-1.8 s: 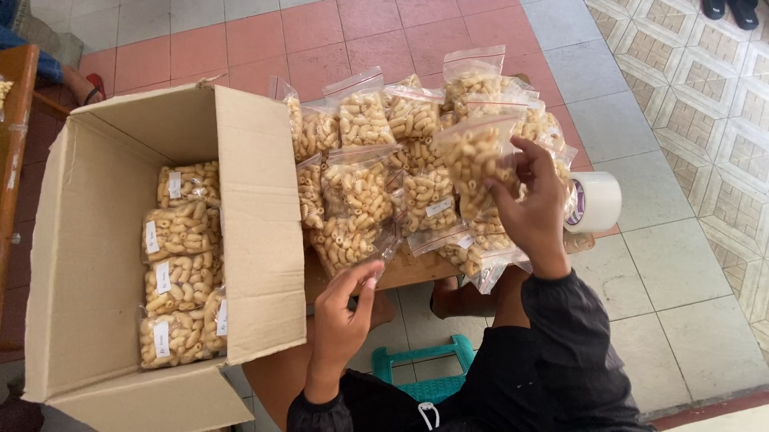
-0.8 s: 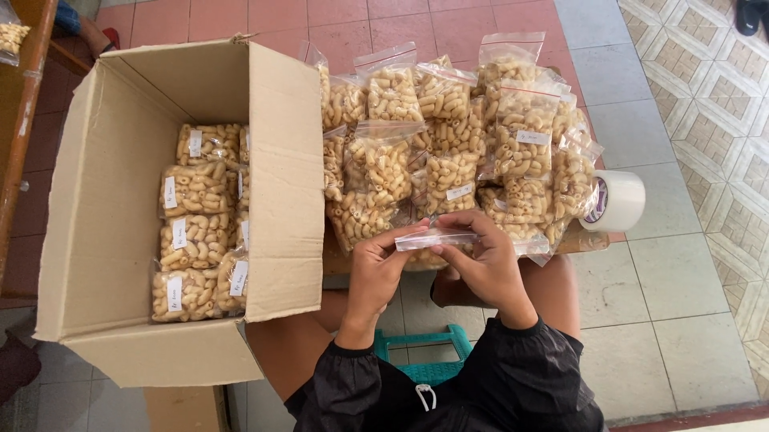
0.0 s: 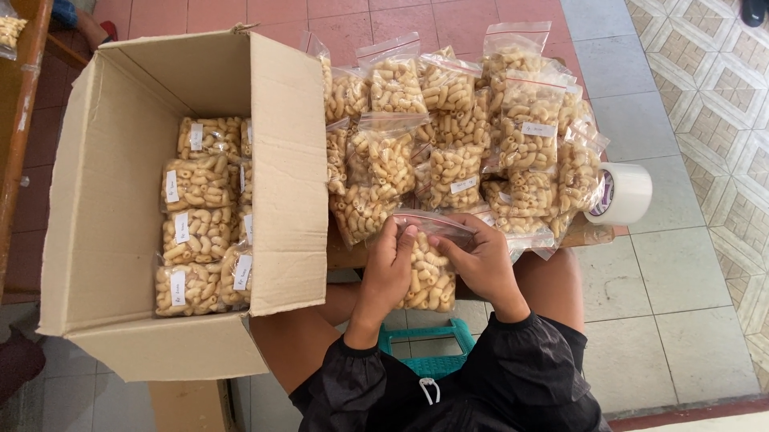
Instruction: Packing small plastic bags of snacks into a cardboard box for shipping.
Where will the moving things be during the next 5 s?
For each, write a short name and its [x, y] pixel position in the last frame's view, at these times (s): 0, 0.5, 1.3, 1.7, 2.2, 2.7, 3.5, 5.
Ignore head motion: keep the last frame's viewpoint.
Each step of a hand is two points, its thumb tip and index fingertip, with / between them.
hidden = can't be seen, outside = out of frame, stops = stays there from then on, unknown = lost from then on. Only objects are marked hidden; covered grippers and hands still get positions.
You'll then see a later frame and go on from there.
left hand: [409, 228]/[420, 229] [408, 232]/[414, 232] [407, 237]/[410, 231] [407, 235]/[414, 232] [404, 233]/[411, 226] [407, 237]/[411, 225] [404, 238]/[404, 228] [419, 244]/[419, 247]
right hand: [431, 242]/[434, 222] [421, 245]/[427, 222] [444, 232]/[441, 231] [442, 230]/[443, 229] [422, 246]/[436, 206] [419, 245]/[432, 216] [462, 228]/[457, 229] [431, 248]/[433, 248]

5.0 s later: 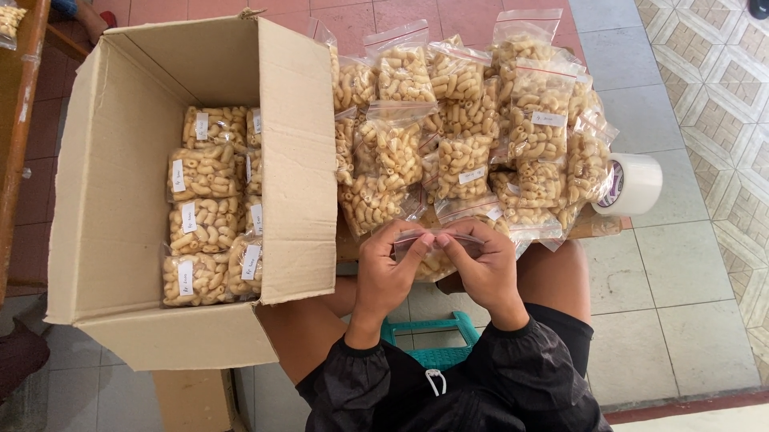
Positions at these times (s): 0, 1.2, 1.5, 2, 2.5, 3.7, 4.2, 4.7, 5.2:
small clear zip bag of macaroni snacks: [435, 256] [432, 277] [430, 288] [438, 283] [429, 280] [462, 252] [440, 273] [375, 247] [306, 182]
left hand: [430, 233]/[430, 236] [418, 246]/[426, 243] [422, 247]/[429, 244] [429, 261]/[428, 227] [419, 252]/[429, 240] [464, 291]/[430, 215] [436, 287]/[452, 246] [371, 274]/[343, 223] [196, 301]/[163, 255]
right hand: [441, 237]/[442, 238] [457, 247]/[452, 224] [425, 272]/[426, 243] [442, 246]/[439, 237] [435, 258]/[429, 253] [495, 253]/[494, 213] [456, 280]/[431, 223] [421, 267]/[433, 213] [342, 205]/[347, 152]

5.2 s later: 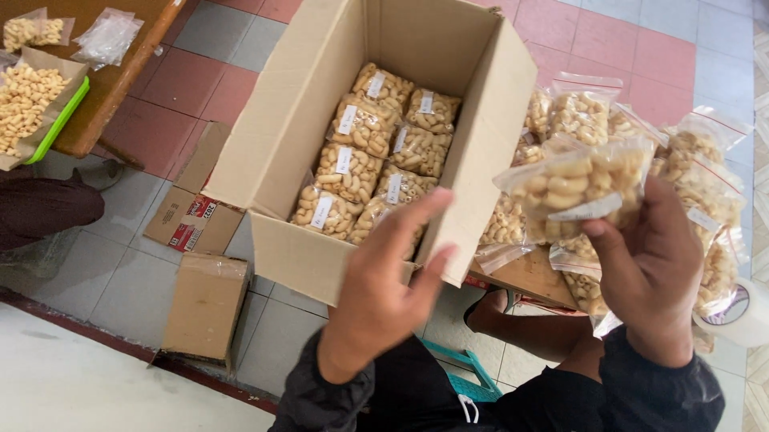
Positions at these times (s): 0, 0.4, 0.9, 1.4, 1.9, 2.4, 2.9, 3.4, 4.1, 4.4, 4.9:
small clear zip bag of macaroni snacks: [579, 188] [399, 135] [390, 175] [395, 186] [397, 187] [393, 184] [401, 172] [403, 185] [410, 187] stops
left hand: [453, 250]/[445, 196] [336, 165]/[295, 121] [347, 172]/[300, 127] [346, 171]/[299, 127] [347, 169]/[303, 126] [348, 167]/[306, 126] [347, 169]/[307, 132] [347, 168]/[309, 132] [352, 175]/[313, 140] [358, 182]/[318, 146] [557, 259]/[550, 204]
right hand: [588, 222]/[616, 178] [425, 150]/[424, 117] [395, 172]/[407, 162] [404, 183]/[423, 171] [394, 205]/[412, 187] [349, 177]/[404, 209] [361, 98]/[394, 123] [408, 198]/[411, 167] [372, 176]/[378, 137] [410, 220]/[416, 200] [577, 321]/[573, 271]

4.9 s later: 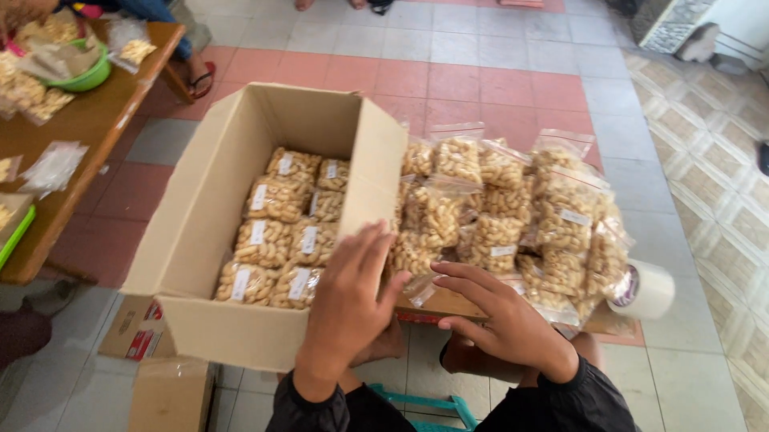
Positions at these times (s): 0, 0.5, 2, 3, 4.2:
small clear zip bag of macaroni snacks: [607, 258] [607, 258] [603, 266] [510, 296] [500, 308]
left hand: [410, 275]/[393, 232] [531, 287]/[539, 274] [444, 290]/[457, 290] [490, 281]/[495, 276] [492, 293]/[492, 282]
right hand: [443, 324]/[432, 282] [523, 307]/[517, 279] [606, 254]/[607, 264] [566, 335]/[567, 295] [522, 304]/[515, 298]

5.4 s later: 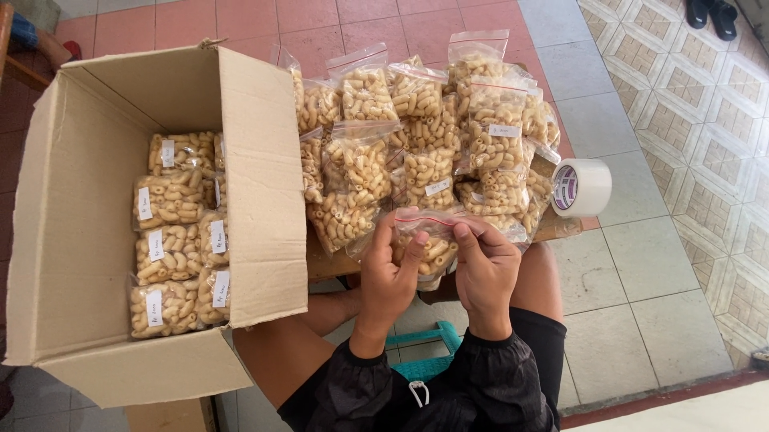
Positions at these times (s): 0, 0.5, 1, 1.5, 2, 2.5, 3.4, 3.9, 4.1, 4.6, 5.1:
small clear zip bag of macaroni snacks: [430, 247] [429, 254] [424, 256] [424, 256] [424, 261] [421, 274] [413, 276] stops
left hand: [423, 237]/[417, 216] [415, 238]/[422, 232] [412, 241]/[417, 233] [416, 238]/[420, 232] [419, 237]/[422, 230] [418, 248]/[418, 241] [394, 264]/[416, 262] [373, 256]/[397, 243] [364, 245]/[384, 231] [388, 260]/[399, 260] [375, 257]/[383, 262]
right hand: [459, 225]/[454, 222] [441, 243]/[442, 242] [421, 253]/[429, 243] [422, 246]/[428, 246] [424, 243]/[427, 244] [429, 247]/[439, 233] [456, 244]/[450, 259] [454, 252]/[442, 247] [422, 264]/[434, 235] [437, 254]/[446, 253] [428, 262]/[438, 259]

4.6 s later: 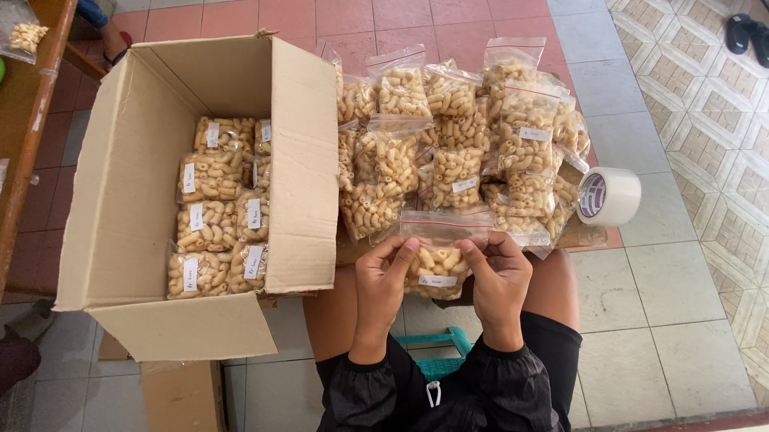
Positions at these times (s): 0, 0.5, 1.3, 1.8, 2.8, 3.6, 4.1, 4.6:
small clear zip bag of macaroni snacks: [439, 258] [436, 259] [434, 250] [425, 263] [448, 237] [357, 161] [171, 131] [255, 159]
left hand: [417, 241]/[426, 242] [405, 236]/[412, 243] [404, 228]/[396, 217] [396, 223]/[387, 210] [450, 272]/[414, 206] [358, 223]/[297, 173] [207, 221]/[182, 204] [202, 228]/[187, 211]
right hand: [464, 241]/[472, 241] [455, 247]/[464, 245] [464, 240]/[505, 214] [410, 285]/[424, 232] [474, 259]/[495, 216] [384, 186]/[393, 121] [208, 144]/[154, 96] [250, 147]/[239, 131]

